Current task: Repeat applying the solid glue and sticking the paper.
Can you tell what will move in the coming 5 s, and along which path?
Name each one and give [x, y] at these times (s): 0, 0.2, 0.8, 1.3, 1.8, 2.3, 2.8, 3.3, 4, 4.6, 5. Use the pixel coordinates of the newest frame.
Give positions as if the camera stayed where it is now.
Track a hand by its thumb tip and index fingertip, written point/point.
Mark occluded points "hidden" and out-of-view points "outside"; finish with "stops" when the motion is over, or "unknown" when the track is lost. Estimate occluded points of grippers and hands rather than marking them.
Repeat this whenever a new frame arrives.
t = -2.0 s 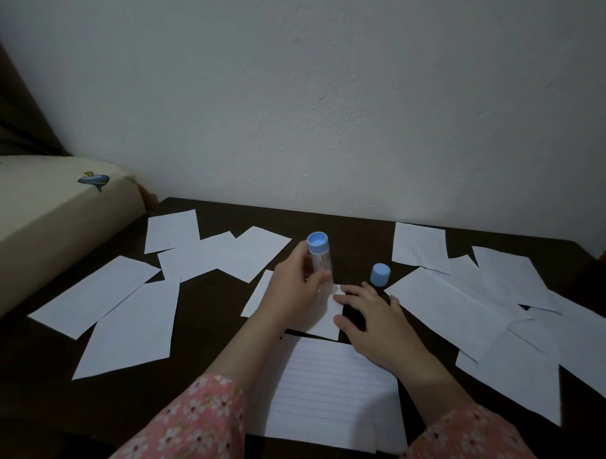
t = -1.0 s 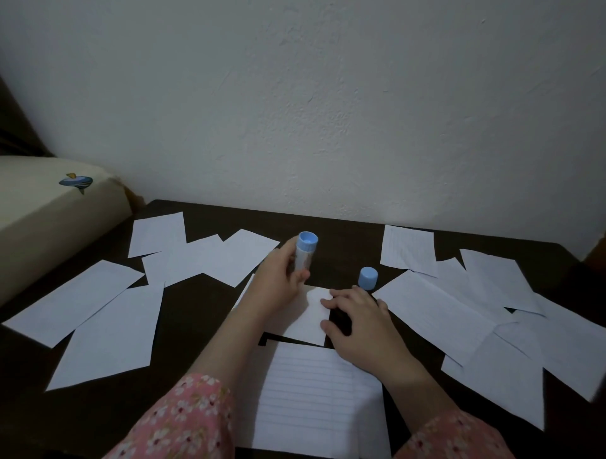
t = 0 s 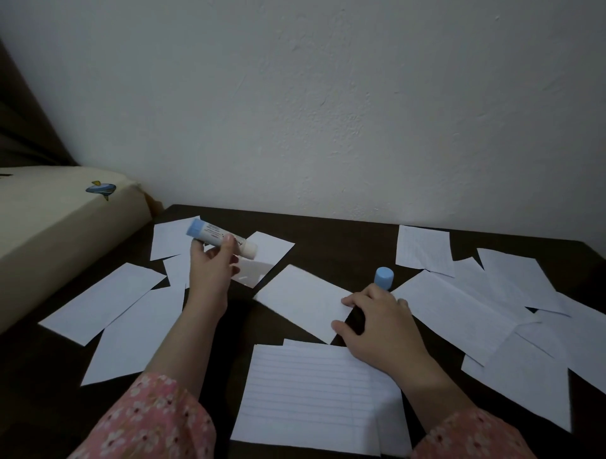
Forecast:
glue stick with blue base: [222, 238] [236, 237] [327, 278] [337, 289] [300, 284] [265, 254] [314, 243] [335, 247] [285, 234] [246, 264] [256, 272]
white paper slip: [305, 302] [308, 300] [321, 296] [319, 295] [319, 295] [318, 292] [316, 306] [317, 306] [314, 300] [322, 300] [327, 300]
left hand: [229, 236]/[204, 229] [244, 233]/[223, 223] [332, 286]/[331, 254] [338, 303]/[345, 271] [303, 300]/[310, 269] [273, 258]/[267, 238] [323, 246]/[311, 223] [340, 257]/[335, 233] [291, 240]/[266, 204] [263, 267]/[246, 252] [265, 273]/[251, 264]
right hand: [330, 315]/[339, 294] [348, 299]/[346, 282] [352, 308]/[342, 288] [346, 315]/[343, 295] [348, 315]/[344, 294] [340, 322]/[341, 301] [335, 305]/[340, 275] [335, 307]/[340, 275] [335, 306]/[341, 276] [335, 305]/[350, 285] [337, 310]/[355, 299]

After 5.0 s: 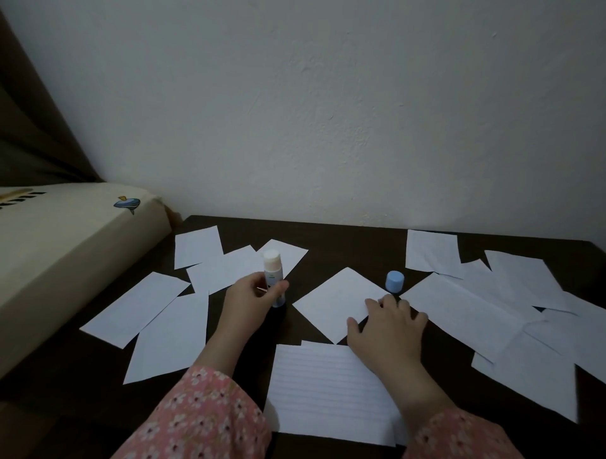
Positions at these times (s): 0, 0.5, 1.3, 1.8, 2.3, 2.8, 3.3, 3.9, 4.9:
white paper slip: [341, 303] [341, 303] [354, 311] [360, 331] [360, 331] [360, 331] [360, 331] hidden hidden
lined white paper slip: [464, 315] [464, 315] [460, 306] [387, 279] [354, 295] [346, 306] [347, 310] stops
left hand: [283, 279]/[269, 271] [328, 286]/[322, 285] [330, 318]/[327, 293] [341, 292]/[334, 264] [323, 280]/[313, 269] [314, 298]/[314, 294] [315, 299]/[315, 296] [345, 300]/[346, 279] [342, 305]/[321, 273]
right hand: [352, 312]/[368, 302] [405, 285]/[414, 279] [453, 303]/[475, 297] [399, 275]/[407, 261] [389, 286]/[398, 273] [384, 289]/[390, 281] [386, 295]/[393, 286] [345, 304]/[338, 282] [357, 308]/[359, 281]

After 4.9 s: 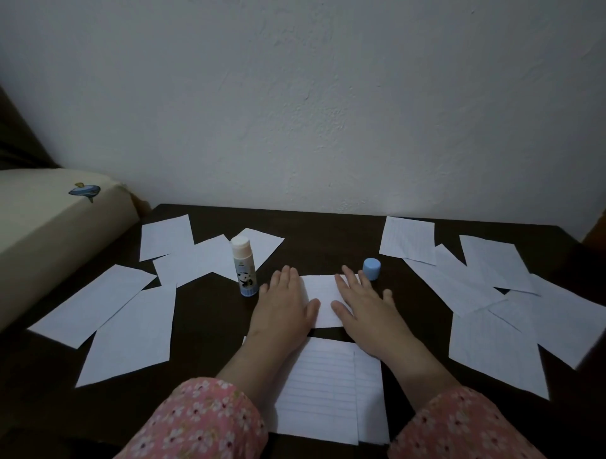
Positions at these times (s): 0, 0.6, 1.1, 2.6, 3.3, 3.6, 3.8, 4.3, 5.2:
glue stick with blue base: [244, 266] [244, 266] [244, 266] [220, 263] [256, 263] [252, 256] [229, 257] [256, 253] [278, 240]
lined white paper slip: [321, 300] [321, 300] [314, 302] [302, 326] [304, 345] stops
small white paper slip: [259, 248] [259, 248] [259, 248] [259, 248] [283, 258] [293, 272] [292, 270] [297, 285] [308, 280]
left hand: [317, 294]/[296, 262] [306, 309]/[297, 277] [258, 277]/[227, 257] [250, 275]/[230, 275] [260, 282]/[245, 270] [260, 274]/[247, 264] [237, 275]/[216, 265] [266, 270]/[252, 259] [292, 255]/[280, 242]
right hand: [332, 297]/[335, 269] [337, 307]/[343, 277] [333, 290]/[346, 267] [324, 308]/[324, 276] [309, 330]/[319, 302] [312, 285]/[314, 268] [305, 292]/[307, 272] [331, 281]/[321, 271] [336, 288]/[330, 277]

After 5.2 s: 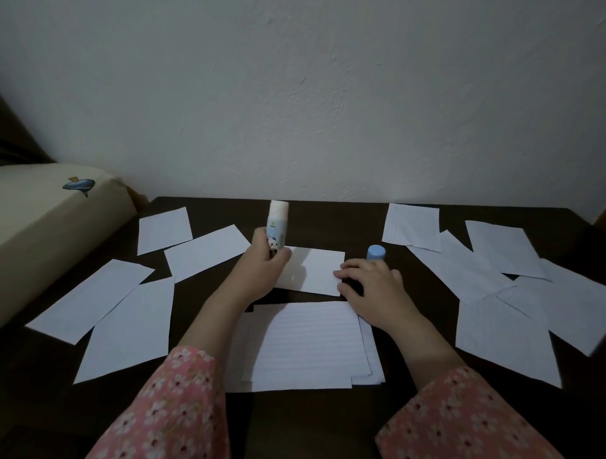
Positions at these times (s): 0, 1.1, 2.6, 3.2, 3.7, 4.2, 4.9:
glue stick with blue base: [276, 230] [319, 253] [285, 253] [302, 253] [290, 250] [255, 244] [295, 228]
small white paper slip: [309, 271] [295, 267] [307, 267] [307, 267] [307, 267] [307, 267] [293, 282]
left hand: [291, 245]/[279, 232] [328, 260]/[316, 234] [287, 264]/[283, 228] [306, 263]/[301, 231] [291, 261]/[286, 225] [260, 252]/[245, 220] [303, 237]/[287, 208]
right hand: [338, 278]/[332, 266] [335, 283]/[333, 267] [338, 286]/[332, 273] [325, 283]/[333, 272] [327, 283]/[333, 272] [328, 284]/[332, 273] [323, 287]/[323, 266]

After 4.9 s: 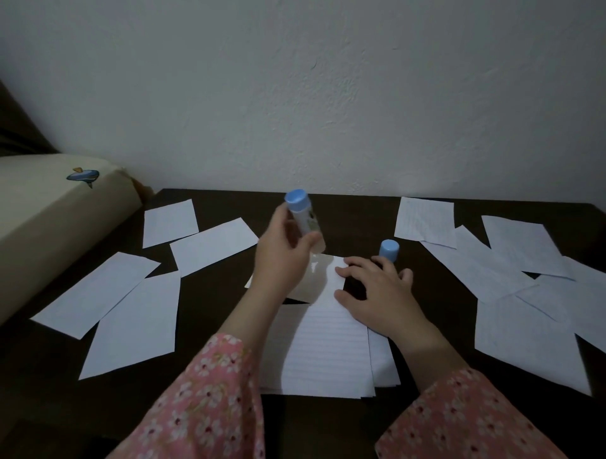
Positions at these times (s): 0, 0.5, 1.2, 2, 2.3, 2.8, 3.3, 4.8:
glue stick with blue base: [306, 221] [325, 231] [309, 237] [259, 241] [229, 224] [261, 224] [322, 254] [244, 228]
small white paper slip: [303, 278] [293, 281] [296, 286] [296, 286] [295, 277] [322, 254] [321, 262] [314, 260]
left hand: [314, 232]/[297, 201] [331, 241]/[318, 208] [311, 248]/[304, 213] [260, 251]/[252, 218] [238, 228]/[213, 211] [271, 229]/[246, 203] [325, 264]/[322, 231] [253, 226]/[238, 217]
right hand: [334, 284]/[333, 262] [333, 292]/[331, 273] [339, 291]/[331, 272] [339, 291]/[331, 271] [336, 288]/[332, 267] [339, 273]/[339, 254] [338, 283]/[332, 270] [333, 287]/[330, 274]

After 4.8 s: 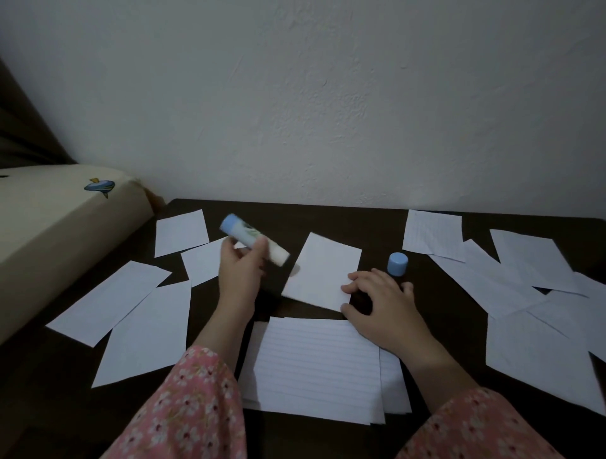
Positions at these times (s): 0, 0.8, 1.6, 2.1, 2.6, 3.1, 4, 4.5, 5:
glue stick with blue base: [255, 239] [329, 238] [336, 227] [329, 237] [298, 232] [264, 218] [265, 247] stops
small white paper slip: [323, 272] [315, 293] [310, 292] [310, 292] [319, 287] [317, 285] [330, 278] [340, 277] [340, 277]
left hand: [264, 237]/[249, 228] [333, 248]/[324, 220] [345, 237]/[329, 208] [331, 248]/[325, 217] [305, 239]/[284, 206] [279, 232]/[258, 210] [287, 248]/[257, 230] [337, 286]/[319, 275] [340, 289]/[323, 271]
right hand: [342, 299]/[339, 286] [328, 302]/[335, 273] [329, 302]/[336, 275] [329, 303]/[336, 275] [329, 301]/[336, 275] [330, 298]/[342, 273] [328, 290]/[354, 281] [487, 285]/[498, 270] [504, 295]/[517, 298]

